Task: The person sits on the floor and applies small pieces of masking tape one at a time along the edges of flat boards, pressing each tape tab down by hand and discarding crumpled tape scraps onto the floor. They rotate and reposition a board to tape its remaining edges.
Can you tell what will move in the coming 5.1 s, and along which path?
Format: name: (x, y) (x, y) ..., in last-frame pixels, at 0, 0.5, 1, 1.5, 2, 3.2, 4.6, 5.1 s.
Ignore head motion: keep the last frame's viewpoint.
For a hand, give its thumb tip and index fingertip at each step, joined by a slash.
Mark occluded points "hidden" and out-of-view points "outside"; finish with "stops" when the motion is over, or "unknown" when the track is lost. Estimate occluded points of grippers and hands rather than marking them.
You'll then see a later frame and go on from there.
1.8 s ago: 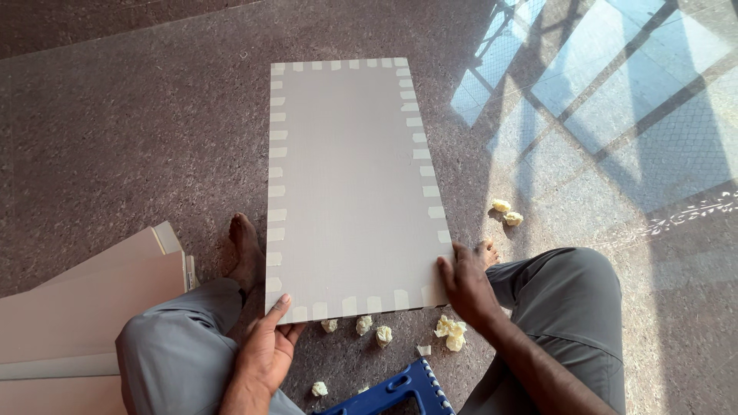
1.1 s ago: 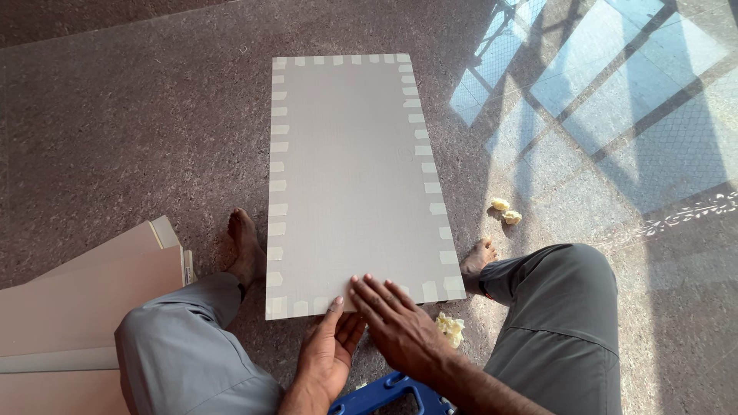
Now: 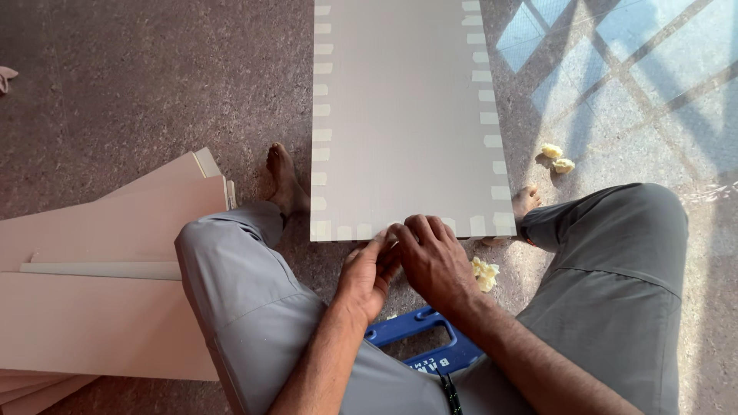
left hand: (381, 234)/(393, 235) (379, 239)/(389, 239) (379, 240)/(387, 238) (372, 243)/(383, 242) (371, 237)/(382, 236) (373, 223)/(384, 222) (384, 225)/(409, 237) (397, 240)/(406, 243)
right hand: (411, 253)/(398, 225) (407, 259)/(396, 228) (406, 261)/(397, 230) (404, 261)/(390, 233) (386, 246)/(387, 224) (407, 236)/(403, 199) (404, 219)/(413, 206) (424, 243)/(435, 212)

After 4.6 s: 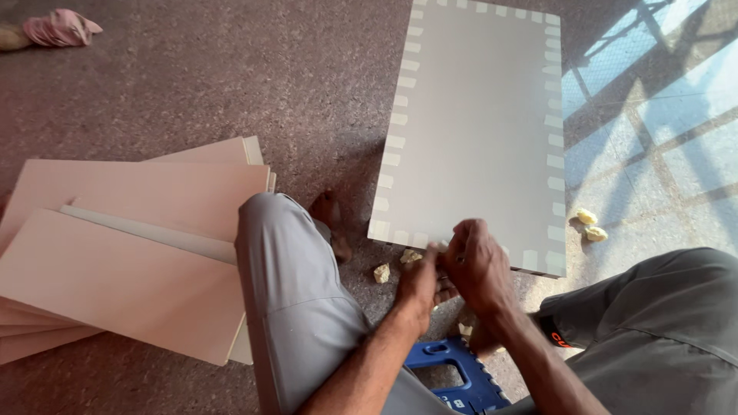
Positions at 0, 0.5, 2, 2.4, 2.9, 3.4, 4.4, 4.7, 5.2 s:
crumpled wad of masking tape: hidden hidden (461, 295) (462, 295) (462, 295) (463, 294) (462, 273) (455, 269) hidden
left hand: (431, 248)/(451, 266) (430, 266)/(438, 271) (464, 282)/(475, 273) (464, 292)/(476, 271) (464, 293)/(474, 273) (464, 290)/(479, 268) (459, 267)/(473, 272) (457, 275)/(463, 279) (456, 269)/(456, 264)
right hand: (452, 247)/(463, 237) (467, 275)/(484, 248) (470, 265)/(491, 228) (475, 258)/(481, 235) (479, 256)/(482, 237) (479, 265)/(479, 238) (474, 266)/(479, 262) (465, 299)/(470, 292) (480, 279)/(486, 254)

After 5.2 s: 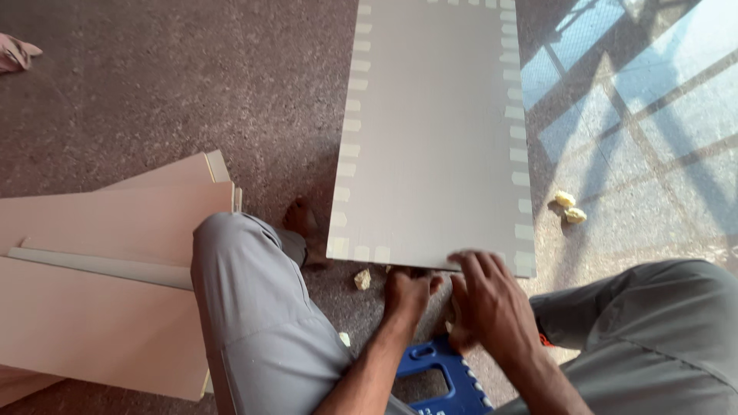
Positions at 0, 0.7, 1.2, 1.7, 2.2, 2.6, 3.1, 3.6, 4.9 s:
crumpled wad of masking tape: hidden hidden hidden (452, 289) (449, 310) hidden hidden hidden hidden
left hand: (429, 275)/(429, 269) (433, 275)/(440, 267) (450, 284)/(457, 285) (454, 287)/(458, 291) (458, 296)/(469, 288) (451, 286)/(462, 292) (438, 282)/(443, 285) (452, 291)/(460, 290) (474, 317)/(495, 302)
right hand: (449, 288)/(453, 262) (459, 277)/(464, 225) (464, 273)/(463, 233) (468, 272)/(456, 242) (470, 279)/(477, 269) (462, 321)/(461, 306) (467, 296)/(480, 260) (468, 284)/(479, 256) (490, 281)/(509, 242)

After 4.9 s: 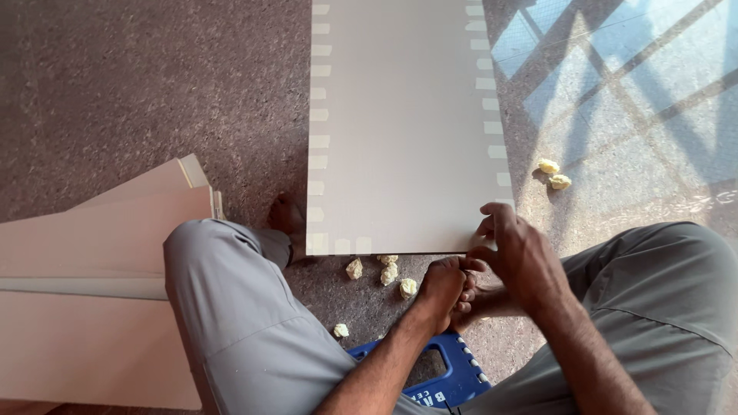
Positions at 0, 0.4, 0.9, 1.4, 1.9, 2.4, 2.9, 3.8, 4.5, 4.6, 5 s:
crumpled wad of masking tape: hidden hidden (481, 265) (469, 284) (471, 266) (477, 269) (484, 272) (468, 271) (459, 294) (458, 295) (484, 281)
left hand: (464, 286)/(483, 270) (466, 278)/(479, 263) (487, 261)/(492, 259) (482, 256)/(490, 261) (472, 265)/(479, 262) (467, 280)/(474, 260) (488, 269)/(489, 263) (467, 275)/(476, 272) (465, 279)/(474, 259) (464, 280)/(476, 261) (492, 264)/(494, 258)
right hand: (476, 250)/(491, 210) (482, 247)/(502, 206) (487, 240)/(510, 207) (493, 236)/(499, 219) (514, 263)/(517, 248) (510, 230)/(512, 228) (510, 225)/(516, 224) (480, 268)/(473, 275) (509, 242)/(529, 212) (507, 240)/(527, 215) (516, 228)/(522, 211)

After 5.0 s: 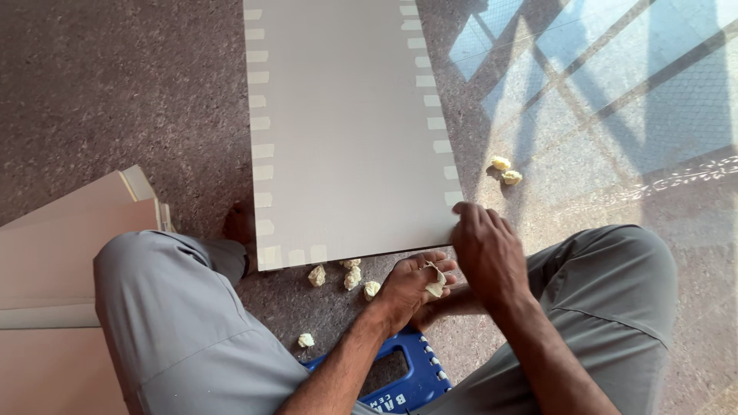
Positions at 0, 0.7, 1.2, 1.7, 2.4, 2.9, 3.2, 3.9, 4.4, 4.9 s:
grey board edged with tape tabs: (343, 115) (343, 115) (343, 115) (343, 115) (325, 109) (314, 118) stops
crumpled wad of masking tape: (435, 284) (414, 270) (348, 291) (322, 280) (339, 282) (341, 300) (338, 291) (346, 280) (345, 289) (344, 298)
left hand: (440, 267)/(444, 261) (415, 272)/(420, 264) (340, 293)/(340, 268) (307, 286)/(309, 271) (339, 289)/(345, 277) (338, 294)/(337, 284) (333, 285)/(334, 278) (345, 288)/(346, 269) (346, 262)/(352, 253) (336, 283)/(338, 276)
right hand: (461, 230)/(465, 213) (434, 303)/(422, 291) (343, 274)/(335, 242) (321, 254)/(320, 226) (349, 264)/(348, 225) (350, 264)/(339, 233) (348, 257)/(345, 238) (341, 283)/(346, 248) (327, 271)/(330, 230) (337, 263)/(337, 227)

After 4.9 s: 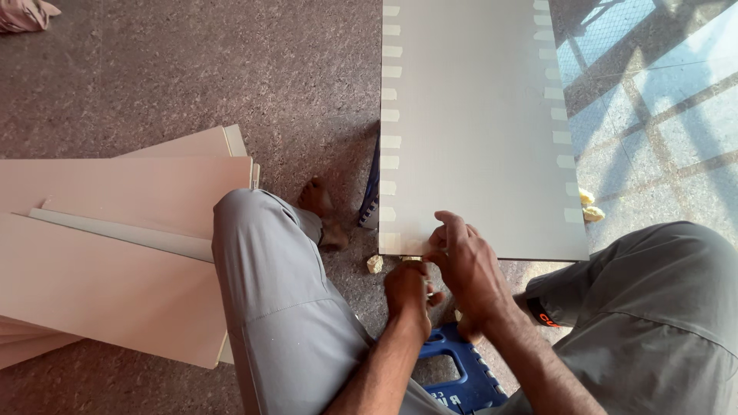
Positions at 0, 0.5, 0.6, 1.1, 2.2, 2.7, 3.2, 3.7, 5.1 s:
crumpled wad of masking tape: (429, 288) (416, 276) (411, 263) (414, 266) (446, 291) (441, 297) (437, 290) (398, 264) (429, 278)
left hand: (424, 271)/(428, 266) (423, 277)/(425, 271) (418, 268)/(427, 264) (421, 273)/(420, 256) (444, 274)/(447, 259) (444, 289)/(449, 259) (441, 292)/(444, 264) (410, 272)/(425, 272) (440, 281)/(442, 271)
right hand: (434, 253)/(442, 218) (437, 251)/(438, 221) (435, 254)/(440, 235) (437, 287)/(438, 274) (444, 268)/(468, 220) (452, 260)/(454, 222) (446, 266)/(447, 229) (445, 273)/(450, 265) (448, 311)/(447, 295)

